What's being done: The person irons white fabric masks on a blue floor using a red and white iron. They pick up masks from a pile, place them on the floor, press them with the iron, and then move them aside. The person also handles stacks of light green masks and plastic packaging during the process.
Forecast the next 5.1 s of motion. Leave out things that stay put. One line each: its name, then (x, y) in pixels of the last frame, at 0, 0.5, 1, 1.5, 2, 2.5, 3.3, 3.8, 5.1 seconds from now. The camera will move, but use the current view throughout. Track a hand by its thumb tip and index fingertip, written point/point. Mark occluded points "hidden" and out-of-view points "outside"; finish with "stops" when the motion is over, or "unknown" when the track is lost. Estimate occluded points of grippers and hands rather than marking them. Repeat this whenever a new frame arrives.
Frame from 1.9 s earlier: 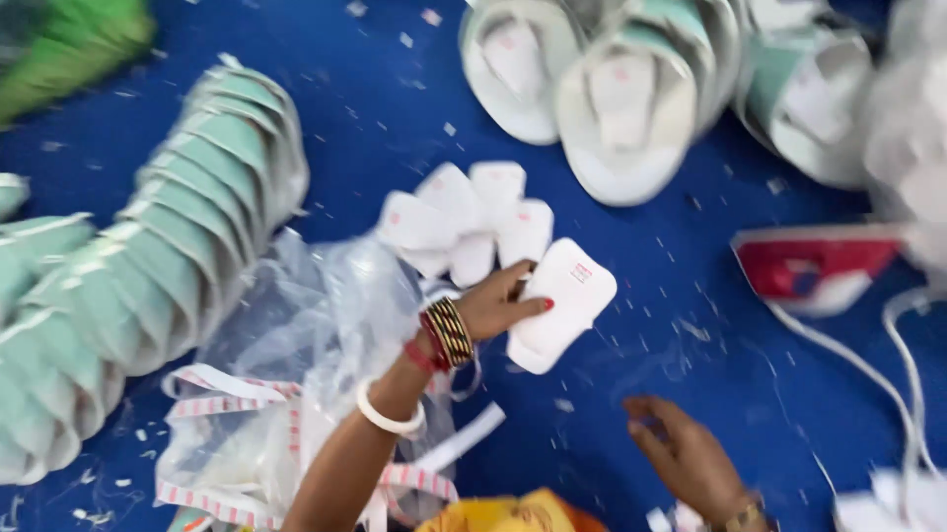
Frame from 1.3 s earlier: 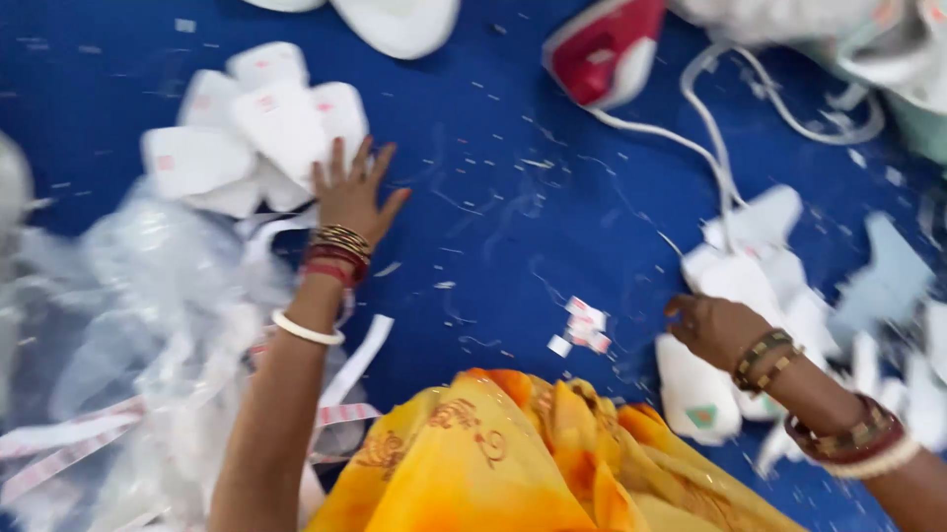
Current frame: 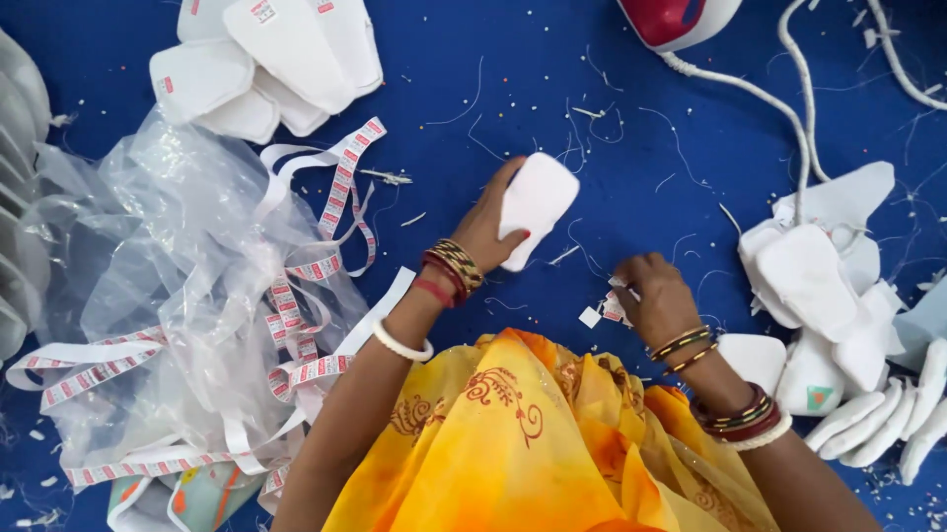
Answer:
red and white iron: (678, 18) (678, 18) (678, 18) (678, 18) (624, 73) (569, 140) (551, 158) (551, 80) (662, 44)
white fabric piece: (536, 207) (543, 185) (534, 190) (536, 184) (540, 183) (532, 182) (528, 202) (540, 208) (338, 58)
white fabric piece: (809, 278) (809, 278) (809, 278) (809, 278) (809, 278) (809, 278) (809, 278) (809, 278) (584, 251)
small red and white label: (617, 282) (630, 254) (550, 173) (539, 175) (545, 168) hidden hidden (556, 185) (354, 20)
left hand: (527, 233)/(519, 157) (530, 230)/(530, 196) (524, 233)/(528, 190) (522, 234)/(535, 175) (525, 233)/(537, 174) (520, 232)/(527, 182) (515, 229)/(514, 206) (523, 226)/(504, 191) (609, 268)/(582, 185)
right hand: (618, 287)/(618, 274) (620, 261)/(626, 235) (555, 173)/(558, 158) (594, 142)/(614, 127) (629, 73)/(661, 59) (539, 142)/(587, 117) (528, 161)/(570, 138) (537, 95)/(581, 66) (603, 242)/(614, 218)

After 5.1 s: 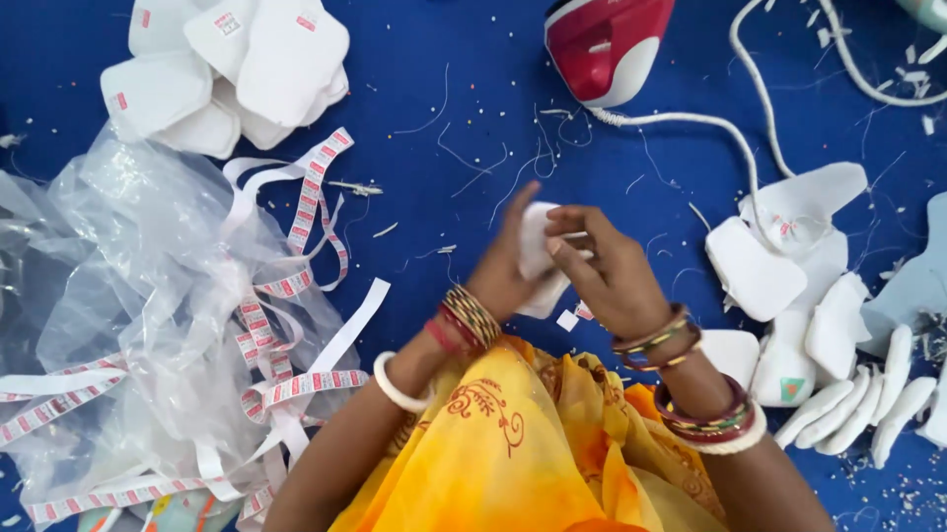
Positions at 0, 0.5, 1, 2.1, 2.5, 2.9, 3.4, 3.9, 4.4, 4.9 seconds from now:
red and white iron: (607, 44) (607, 44) (607, 44) (599, 65) (550, 182) (534, 151) (506, 161) (503, 162) (604, 54) (612, 56)
white fabric piece: (542, 254) (479, 192) (493, 202) (496, 204) (492, 206) (488, 211) (484, 219) (488, 221) (212, 28) (235, 48)
small red and white label: hidden (588, 304) (562, 261) (506, 189) (504, 189) (501, 188) (421, 134) (326, 69) outside hidden
left hand: (568, 270)/(538, 189) (498, 228)/(459, 143) (498, 244)/(487, 205) (501, 245)/(495, 191) (502, 246)/(496, 194) (486, 256)/(478, 220) (490, 256)/(479, 220) (488, 259)/(474, 217) (238, 93)/(204, 61) (384, 183)/(377, 150)
right hand: (560, 244)/(570, 221) (592, 313)/(599, 305) (564, 262)/(566, 254) (604, 80)/(611, 59) (508, 186)/(559, 165) (490, 148)/(540, 137) (466, 161)/(514, 149) (471, 162)/(520, 150) (585, 107)/(612, 63) (713, 281)/(747, 258)

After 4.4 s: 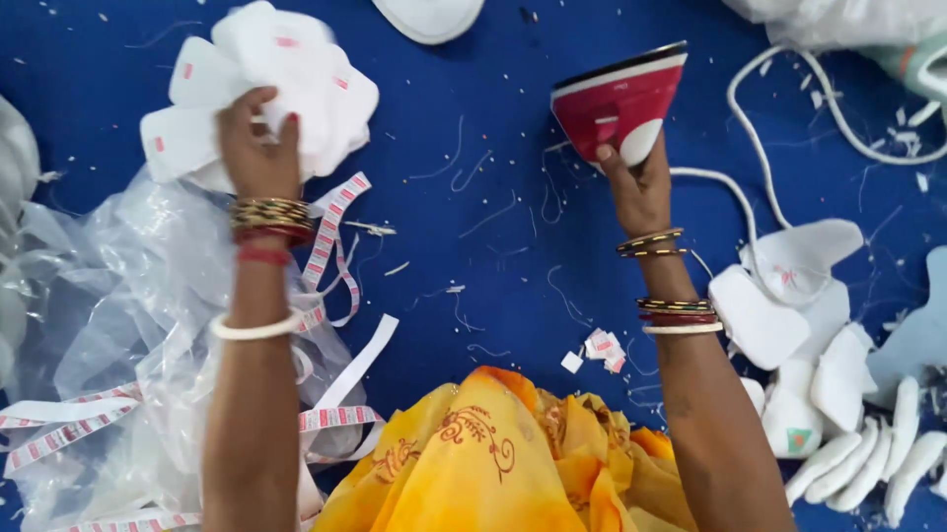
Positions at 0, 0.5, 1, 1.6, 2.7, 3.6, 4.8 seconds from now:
red and white iron: (621, 103) (628, 105) (628, 105) (628, 105) (616, 100) (548, 201) (607, 98)
white fabric piece: (284, 71) (298, 88) stops
white fabric piece: (758, 315) (752, 291) (523, 253) (524, 234) (514, 237) (513, 245) (392, 135)
small red and white label: hidden hidden hidden (582, 284) (528, 228) hidden (391, 100)
left hand: (299, 126)/(274, 98) (421, 208)/(418, 178) (516, 271)/(499, 227) (518, 270)/(520, 251) (511, 281)/(521, 229) (506, 274)/(505, 265) (393, 171)/(348, 138)
right hand: (603, 148)/(628, 112) (723, 315)/(755, 294) (603, 320)/(594, 297) (591, 286)/(586, 283) (616, 134)/(629, 105) (526, 201)/(562, 189) (596, 136)/(620, 108)

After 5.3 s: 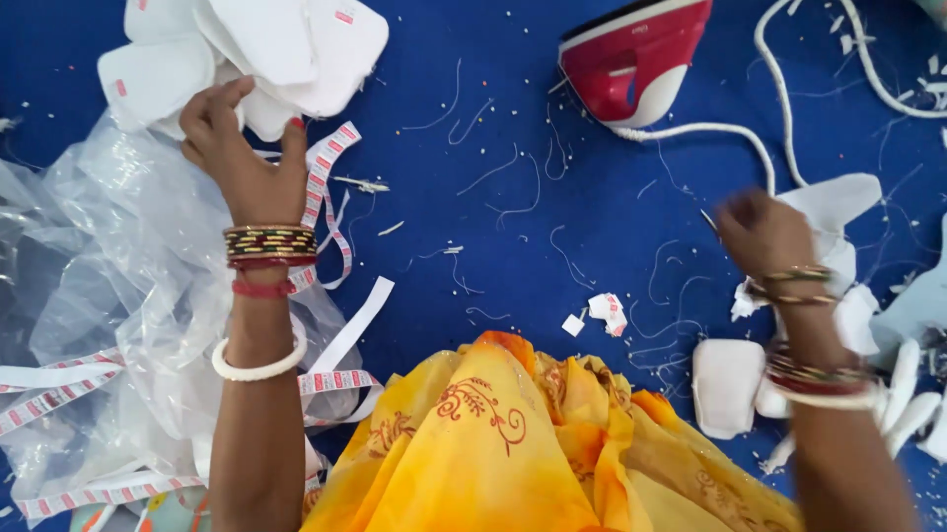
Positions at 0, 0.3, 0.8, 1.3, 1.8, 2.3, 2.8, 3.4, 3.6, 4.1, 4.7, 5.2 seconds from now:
red and white iron: (633, 62) (633, 62) (633, 62) (633, 62) (633, 62) (633, 62) (643, 70) (568, 181) (560, 161) (546, 186) (546, 192) (646, 83)
white fabric piece: (858, 318) (849, 337) (534, 263) (519, 237) (515, 209) (500, 206) (512, 206) (504, 210) (509, 208) (505, 230) (504, 234) (270, 23)
small red and white label: hidden hidden hidden (602, 313) (561, 232) (526, 193) (530, 193) hidden hidden hidden hidden outside
left hand: (297, 134)/(254, 86) (394, 162)/(373, 111) (512, 250)/(497, 201) (509, 259)/(503, 232) (521, 244)/(518, 215) (516, 243)/(519, 197) (517, 246)/(521, 197) (514, 244)/(519, 197) (511, 247)/(514, 212) (507, 256)/(499, 227) (502, 254)/(478, 207) (298, 86)/(243, 57)
right hand: (730, 222)/(748, 228) (858, 330)/(894, 310) (584, 267)/(568, 246) (610, 303)/(612, 297) (567, 228)/(566, 214) (526, 178)/(525, 175) (619, 121)/(674, 88) (524, 188)/(574, 177) (517, 162)/(566, 151) (508, 190)/(554, 178) (513, 193)/(559, 179) (624, 135)/(647, 100)

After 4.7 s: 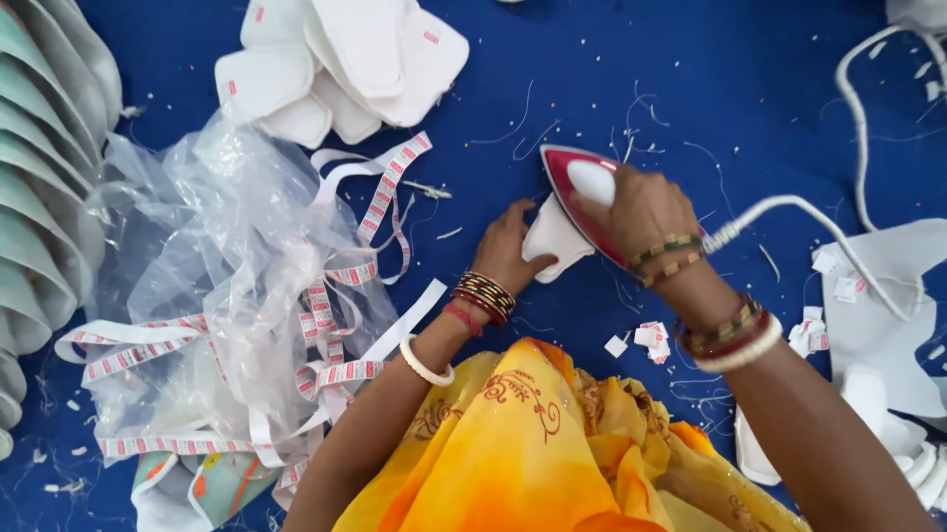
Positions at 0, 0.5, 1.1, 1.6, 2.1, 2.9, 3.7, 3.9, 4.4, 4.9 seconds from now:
red and white iron: (604, 199) (717, 100) (733, 144) (733, 144) (733, 144) (733, 144) (733, 144) (733, 144) (722, 135) (630, 186)
white fabric piece: (558, 236) (367, 26) (403, 26) hidden hidden hidden hidden hidden hidden hidden
white fabric piece: (851, 407) (851, 407) (863, 415) (769, 306) (577, 211) (568, 203) (562, 202) stops
small red and white label: hidden hidden hidden hidden (631, 331) (586, 200) (580, 192) (582, 191) (577, 196) hidden
left hand: (552, 257)/(533, 210) (382, 84)/(338, 55) (516, 193)/(507, 148) (619, 281)/(619, 271) (560, 236)/(540, 194) (566, 243)/(566, 218) (563, 247)/(576, 198) stops
right hand: (571, 198)/(617, 189) (689, 150)/(716, 118) (837, 352)/(872, 365) (756, 327)/(784, 328) (625, 342)/(630, 326) (593, 202)/(593, 199) (579, 195)/(584, 176) (586, 204)/(590, 184) (694, 171)/(734, 157) (590, 197)/(638, 187)

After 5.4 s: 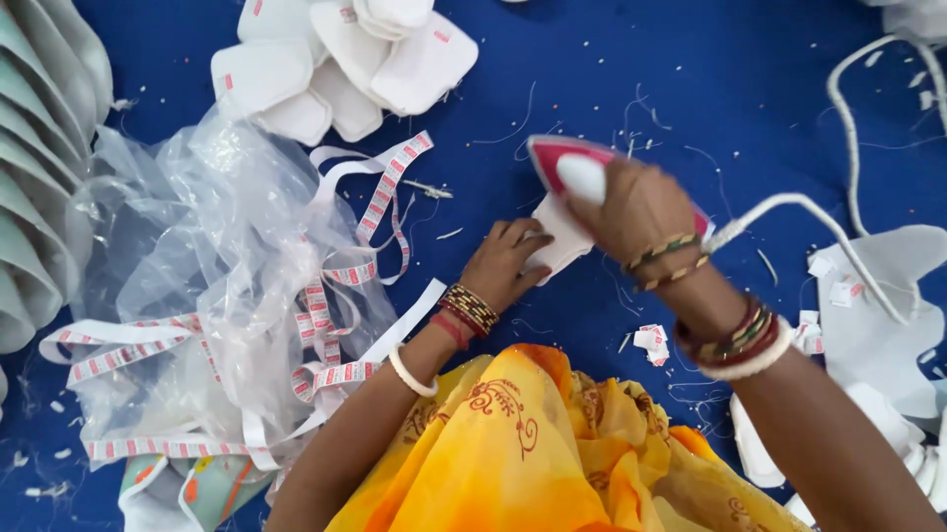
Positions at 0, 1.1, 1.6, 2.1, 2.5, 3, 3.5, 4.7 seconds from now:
red and white iron: (604, 189) (651, 85) (726, 102) stops
white fabric piece: (559, 236) (563, 233) (409, 56) stops
white fabric piece: (868, 421) (868, 421) (868, 421) (889, 433) (569, 216) (567, 224) (589, 220) (585, 219)
small red and white label: hidden (582, 209) (452, 41) (452, 41) (452, 41) (452, 41) (452, 41) hidden
small red and white label: hidden hidden hidden hidden hidden (673, 321) (650, 317) (593, 212)
left hand: (546, 272)/(549, 240) (538, 253)/(528, 222) (341, 86)/(310, 33) (543, 218)/(550, 185) (567, 262)/(565, 245) (561, 254)/(541, 217) (562, 261)/(581, 233) (556, 263)/(583, 211)
right hand: (565, 196)/(611, 185) (628, 129)/(676, 112) (728, 176)/(762, 143) (885, 415)/(886, 386) (649, 302)/(676, 288) (676, 323)/(664, 307) (659, 318)/(651, 311) (656, 189)/(710, 172)

